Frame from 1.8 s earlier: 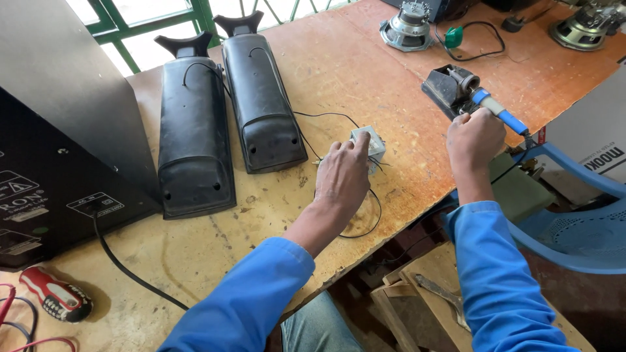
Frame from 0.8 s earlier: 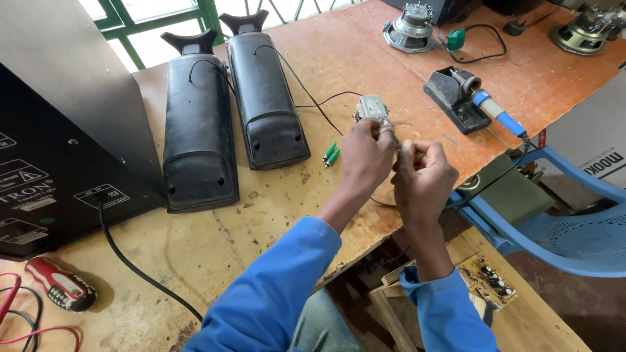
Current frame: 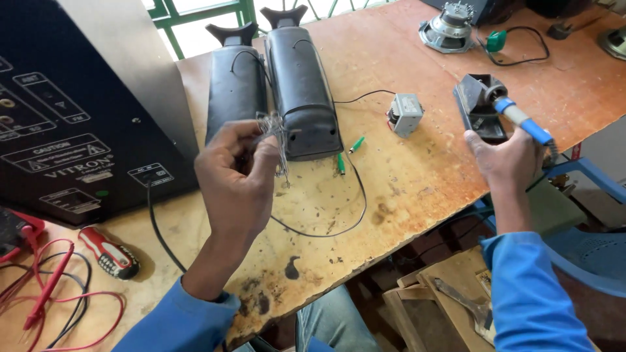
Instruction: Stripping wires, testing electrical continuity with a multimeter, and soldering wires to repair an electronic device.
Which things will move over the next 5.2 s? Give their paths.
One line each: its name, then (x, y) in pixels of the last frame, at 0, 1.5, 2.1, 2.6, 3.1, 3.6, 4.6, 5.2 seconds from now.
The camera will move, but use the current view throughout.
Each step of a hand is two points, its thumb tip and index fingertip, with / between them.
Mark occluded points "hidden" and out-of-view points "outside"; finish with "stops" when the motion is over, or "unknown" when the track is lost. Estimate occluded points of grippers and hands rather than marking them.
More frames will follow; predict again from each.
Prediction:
blue and grey soldering iron: (515, 115) (445, 169) (420, 160) stops
black soldering iron stand: (479, 108) (404, 159) (363, 158) stops
tangled bundle of silver solder wire: (277, 140) (289, 189) (272, 193) (261, 180) (269, 186) (272, 189) (284, 199) (264, 240)
thin black speaker wire: (358, 178) (309, 202) (300, 203) (285, 183) (266, 156) (266, 166) (296, 195) (277, 161)
left hand: (273, 138)/(276, 136) (289, 199)/(286, 182) (268, 191)/(274, 181) (250, 177)/(259, 165) (252, 182)/(257, 176) (260, 183)/(266, 176) (254, 177)/(268, 175) (248, 170)/(260, 178)
right hand: (468, 133)/(506, 128) (400, 184)/(438, 166) (365, 213)/(395, 187) (270, 208)/(280, 196) (293, 157)/(293, 150) (301, 169)/(295, 162) (379, 133)/(370, 150) (277, 168)/(276, 177)

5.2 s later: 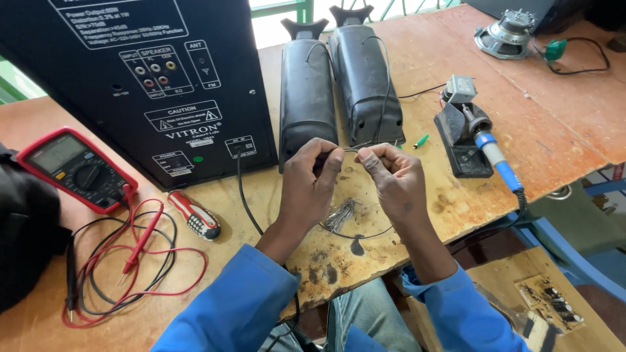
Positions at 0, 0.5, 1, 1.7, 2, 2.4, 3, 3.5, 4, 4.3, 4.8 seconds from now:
tangled bundle of silver solder wire: (340, 215) (342, 215) (349, 214) (361, 210) (364, 208) (364, 206) (366, 204) (367, 203) (363, 205) (350, 206) (329, 208)
thin black speaker wire: (377, 137) (376, 139) (376, 138) (375, 138) (373, 141) (375, 155) (371, 145) (375, 158) (373, 152) stops
left hand: (339, 147)/(344, 156) (344, 167)/(348, 162) (347, 165)/(347, 164) (354, 175)/(351, 153) (356, 172)/(352, 147) (363, 178)/(350, 145) (366, 197)/(366, 148) (365, 191)/(361, 152) (360, 172)/(357, 146) (356, 162)/(363, 181) (371, 172)/(372, 184)
right hand: (359, 148)/(356, 157) (367, 150)/(363, 164) (365, 149)/(367, 155) (362, 155)/(362, 164) (371, 150)/(369, 162) (384, 174)/(371, 177) (368, 166)/(366, 169) (380, 170)/(394, 158) (378, 159)/(380, 161) (378, 160)/(379, 163) (374, 170)/(375, 168)

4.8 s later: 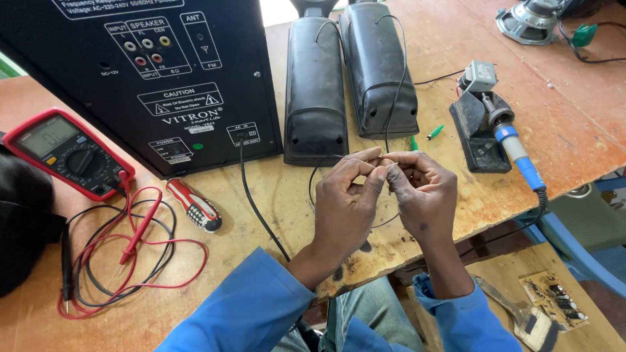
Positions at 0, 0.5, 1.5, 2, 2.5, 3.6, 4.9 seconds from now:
blue and grey soldering iron: (513, 146) (513, 146) (513, 146) (509, 145) (549, 121) (508, 171) (498, 168)
tangled bundle of silver solder wire: (336, 203) (314, 204) (318, 205) (327, 200) stops
left hand: (383, 167)/(383, 179) (387, 172)/(388, 186) (389, 172)/(388, 191) (401, 175)/(393, 190) (398, 177)/(394, 191) (396, 182)/(393, 196) (396, 185)/(386, 199)
right hand: (385, 163)/(386, 160) (392, 163)/(394, 164) (408, 168)/(401, 183) (522, 141)/(523, 131) (532, 105)/(526, 114) (535, 147)/(514, 167) (525, 142)/(511, 161)

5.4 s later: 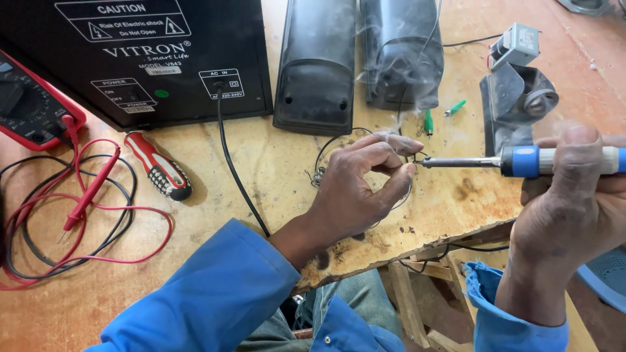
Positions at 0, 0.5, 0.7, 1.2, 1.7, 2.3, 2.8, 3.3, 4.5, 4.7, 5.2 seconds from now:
blue and grey soldering iron: (543, 161) (545, 164) (548, 167) (551, 166) (557, 161) (569, 173) outside outside (489, 149) (483, 153) (482, 155)
thin black speaker wire: (399, 127) (401, 129) (401, 129) (404, 127) (405, 127) (406, 127) (416, 117) (413, 117) (414, 129) (415, 123) (414, 123)
left hand: (411, 168)/(394, 185) (413, 172)/(399, 188) (415, 173)/(400, 189) (414, 173)/(398, 190) (414, 175)/(400, 190) (414, 171)/(403, 190) (416, 163)/(402, 180) (410, 160)/(401, 171) (429, 170)/(405, 190) (429, 155)/(409, 175) (422, 148)/(408, 168)
right hand: (580, 130)/(564, 154) (581, 132)/(546, 155) (580, 135)/(564, 162) (582, 133)/(548, 160) (579, 129)/(554, 160) (595, 144)/(573, 172) outside (620, 137)/(604, 146) (435, 146)/(461, 132) (428, 153)/(452, 141) (424, 154)/(451, 143)

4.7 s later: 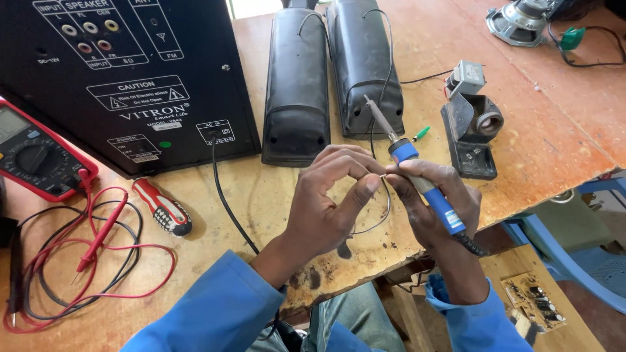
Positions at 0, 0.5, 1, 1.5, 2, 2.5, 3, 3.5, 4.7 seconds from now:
blue and grey soldering iron: (415, 170) (413, 172) (417, 169) (417, 173) (431, 175) (495, 190) (498, 189) (493, 189) (490, 189)
left hand: (380, 176)/(371, 194) (378, 170)/(372, 188) (379, 175)/(373, 193) (379, 172)/(373, 191) (384, 187)/(375, 198) (381, 189)/(379, 198) (378, 189)/(374, 202) (379, 191)/(373, 203) (381, 194)/(375, 204)
right hand: (391, 175)/(408, 162) (387, 176)/(407, 164) (388, 176)/(411, 166) (389, 177)/(413, 165) (400, 175)/(430, 164) (519, 187)/(504, 178) (532, 181)/(498, 185) (521, 182)/(499, 181) (518, 181)/(493, 180)

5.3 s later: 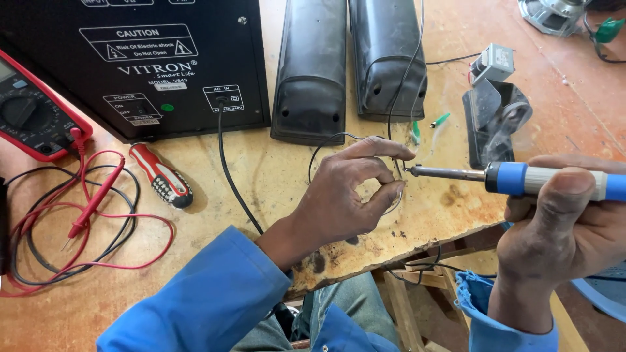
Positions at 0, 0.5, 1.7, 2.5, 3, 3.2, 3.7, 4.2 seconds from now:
blue and grey soldering iron: (531, 180) (534, 182) (555, 185) (536, 188) (536, 184) (536, 183) (540, 182) (583, 186)
right hand: (571, 172)/(531, 174) (577, 172)/(535, 172) (611, 185)/(562, 174) (586, 183)/(544, 177) (588, 179)/(544, 173) (583, 176)/(542, 174) (587, 169)/(539, 173) outside/(587, 186)

